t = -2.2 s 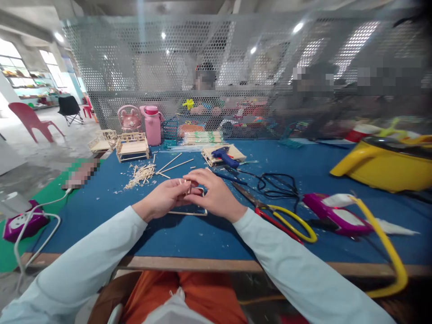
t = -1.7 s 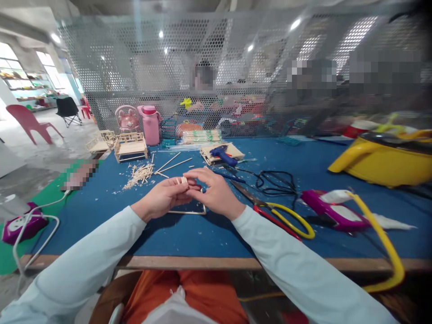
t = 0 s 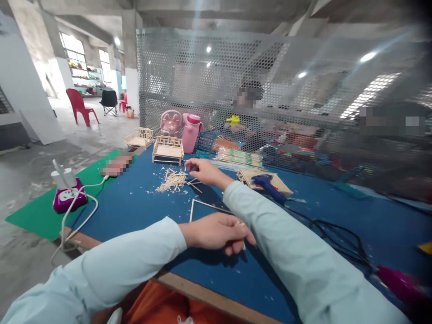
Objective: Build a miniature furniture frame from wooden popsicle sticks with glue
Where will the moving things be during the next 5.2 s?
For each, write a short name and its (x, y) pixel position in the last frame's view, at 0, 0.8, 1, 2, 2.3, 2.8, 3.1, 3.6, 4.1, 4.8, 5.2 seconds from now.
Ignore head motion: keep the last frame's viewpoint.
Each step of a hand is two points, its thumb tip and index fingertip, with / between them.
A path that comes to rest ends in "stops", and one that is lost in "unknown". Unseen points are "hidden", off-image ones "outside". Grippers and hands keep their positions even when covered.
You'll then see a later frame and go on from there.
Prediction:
bundle of short wooden sticks: (240, 225) (242, 229) (244, 230) (241, 226) (239, 221) (236, 219) (227, 208) (231, 198) (214, 189) (229, 208) (231, 209)
thin wooden stick: hidden hidden hidden hidden hidden (178, 165) (201, 158) (239, 192) (223, 197) (235, 203) (241, 204)
left hand: (255, 226)/(252, 245) (252, 231)/(257, 249) (253, 233)/(259, 251) (253, 228)/(254, 246) (254, 221)/(252, 241) (251, 221)/(250, 238) (239, 209)/(239, 220) (233, 190)/(244, 192) (227, 196)/(236, 201) (245, 215)/(242, 220) (244, 214)/(236, 187)
right hand: (191, 174)/(181, 166) (183, 171)/(178, 167) (180, 176)/(178, 174) (179, 169)/(174, 169) (182, 173)/(180, 175) (184, 169)/(181, 170) (202, 166)/(198, 169) (240, 202)/(234, 198) (229, 213)/(234, 198) (233, 210)/(225, 203) (237, 209)/(233, 199)

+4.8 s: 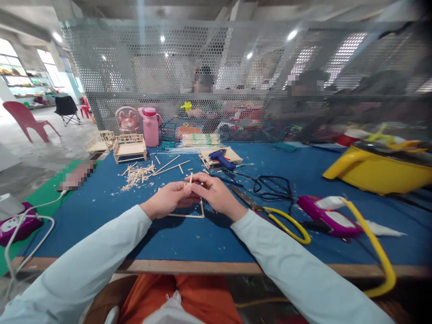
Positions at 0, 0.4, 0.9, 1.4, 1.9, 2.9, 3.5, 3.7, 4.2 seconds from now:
bundle of short wooden sticks: (187, 185) (189, 186) (188, 192) (193, 191) (192, 198) (183, 184) (179, 179) (178, 176) (173, 169)
thin wooden stick: (191, 180) (195, 179) (199, 186) (203, 182) (201, 187) (185, 177) (180, 172) (179, 170) (174, 162)
blue-handled cutting pliers: (227, 180) (227, 180) (227, 180) hidden hidden hidden (213, 179) (218, 163) (187, 146)
left hand: (198, 187)/(199, 192) (197, 187)/(192, 167) (202, 200)/(192, 169) (194, 200)/(194, 206) (197, 207)/(197, 184) (191, 190)/(194, 186) (187, 183)/(189, 180) (188, 181)/(189, 178) (183, 172)/(187, 171)
right hand: (189, 187)/(184, 183) (192, 184)/(190, 177) (187, 192)/(191, 199) (192, 183)/(197, 191) (188, 191)/(195, 196) (205, 170)/(203, 172) (221, 189)/(217, 187) (221, 169)/(227, 165) (195, 165)/(199, 168)

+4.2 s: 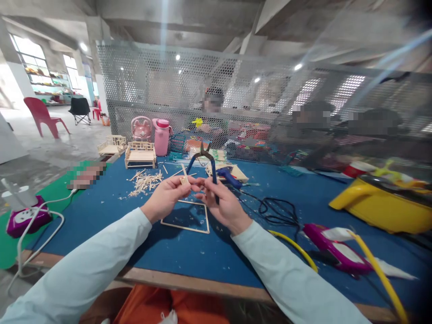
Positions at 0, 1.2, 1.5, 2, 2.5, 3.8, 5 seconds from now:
bundle of short wooden sticks: (184, 181) (191, 189) (197, 196) (187, 191) (188, 193) (187, 192) (185, 191)
thin wooden stick: (185, 174) (194, 182) (202, 189) (192, 183) (194, 187) stops
blue-handled cutting pliers: (203, 162) (216, 174) (209, 181) (212, 191) (208, 198) (204, 193) (202, 199)
left hand: (194, 184)/(197, 184) (202, 194)/(204, 195) (208, 203)/(208, 207) (197, 194)/(196, 194) (200, 198)/(194, 204) (193, 187)/(193, 193) (192, 192)/(193, 201)
right hand: (205, 180)/(208, 183) (217, 199)/(211, 180) (210, 200)/(200, 187) (221, 205)/(202, 182) (219, 208)/(198, 189) (210, 206)/(195, 194) (207, 209)/(193, 203)

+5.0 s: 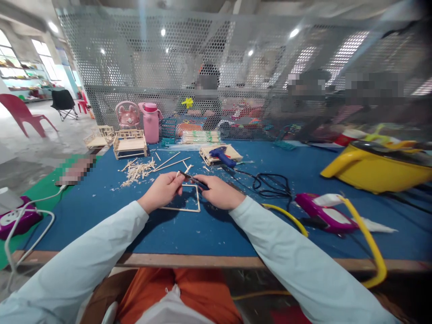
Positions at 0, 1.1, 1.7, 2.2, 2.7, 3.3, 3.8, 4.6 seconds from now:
bundle of short wooden sticks: (178, 176) (177, 167) (168, 165) (177, 169) (184, 174) (188, 181) stops
blue-handled cutting pliers: (196, 182) (193, 169) (207, 175) hidden hidden hidden hidden hidden
left hand: (185, 175)/(188, 185) (184, 165)/(187, 171) (176, 164)/(175, 171) (185, 172)/(188, 171) (193, 179)/(196, 179) (193, 181)/(198, 184) (193, 182)/(199, 182) (194, 184)/(199, 187)
right hand: (203, 191)/(188, 186) (201, 181)/(193, 163) (209, 182)/(207, 175) (180, 188)/(183, 157) (187, 184)/(180, 167) (188, 188)/(180, 175) (188, 186)/(183, 173) (189, 187)/(180, 176)

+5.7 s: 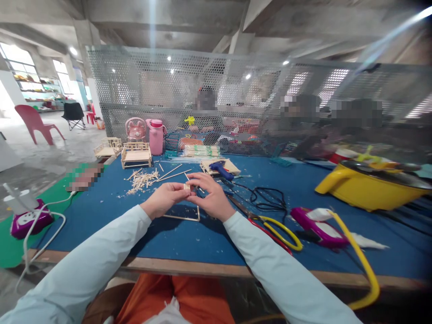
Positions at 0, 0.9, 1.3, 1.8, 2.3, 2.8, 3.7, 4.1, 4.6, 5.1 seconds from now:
large scissors with red and yellow handles: (259, 221) (259, 221) (259, 221) (259, 221) (259, 221) (259, 221) (275, 225) (201, 173) (196, 187) (195, 186)
left hand: (194, 191)/(192, 194) (188, 182)/(192, 186) (195, 193)/(195, 195) (193, 189)/(192, 188) (187, 185)/(188, 184) (185, 185)/(188, 186) (187, 184)/(188, 186) (191, 189)/(190, 191) (186, 186)/(189, 187) (188, 188)/(191, 189)
right hand: (186, 195)/(186, 185) (186, 196)/(185, 181) (188, 193)/(184, 183) (185, 200)/(185, 172) (216, 177)/(211, 164) (209, 200)/(204, 202) (271, 233)/(270, 212) (190, 180)/(193, 171) (186, 197)/(190, 178) (184, 196)/(189, 180)

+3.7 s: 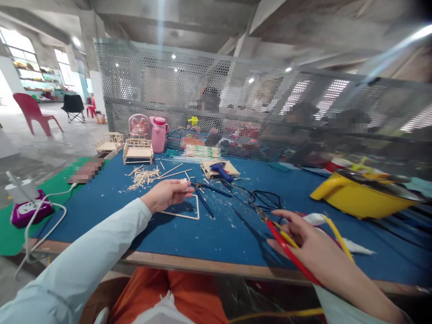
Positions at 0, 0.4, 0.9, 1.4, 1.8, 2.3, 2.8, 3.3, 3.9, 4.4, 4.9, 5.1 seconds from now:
bundle of short wooden sticks: (185, 184) (186, 186) (183, 184) (185, 184) (185, 184) (186, 184) (190, 190) (193, 191) stops
large scissors with red and yellow handles: (273, 227) (205, 172) (199, 186) (198, 185) (197, 185) (197, 185) (203, 184) (213, 179) (213, 181) (211, 181) (212, 181) (216, 179)
left hand: (189, 183)/(190, 184) (193, 188)/(191, 190) (187, 185)/(190, 186) (190, 186)/(192, 188) (191, 187)/(192, 188) (194, 187)/(193, 190) (194, 197)/(187, 170) (192, 199)/(193, 199) (196, 199)/(195, 196) (195, 193)/(193, 194) stops
right hand: (268, 234)/(268, 214) (192, 179)/(195, 170) (187, 195)/(192, 177) (185, 195)/(190, 179) (184, 196)/(190, 179) (185, 196)/(190, 177) (187, 194)/(192, 179) (194, 186)/(199, 174) (194, 189)/(199, 174) (192, 188)/(198, 175) (194, 187)/(200, 174) (196, 186)/(201, 173)

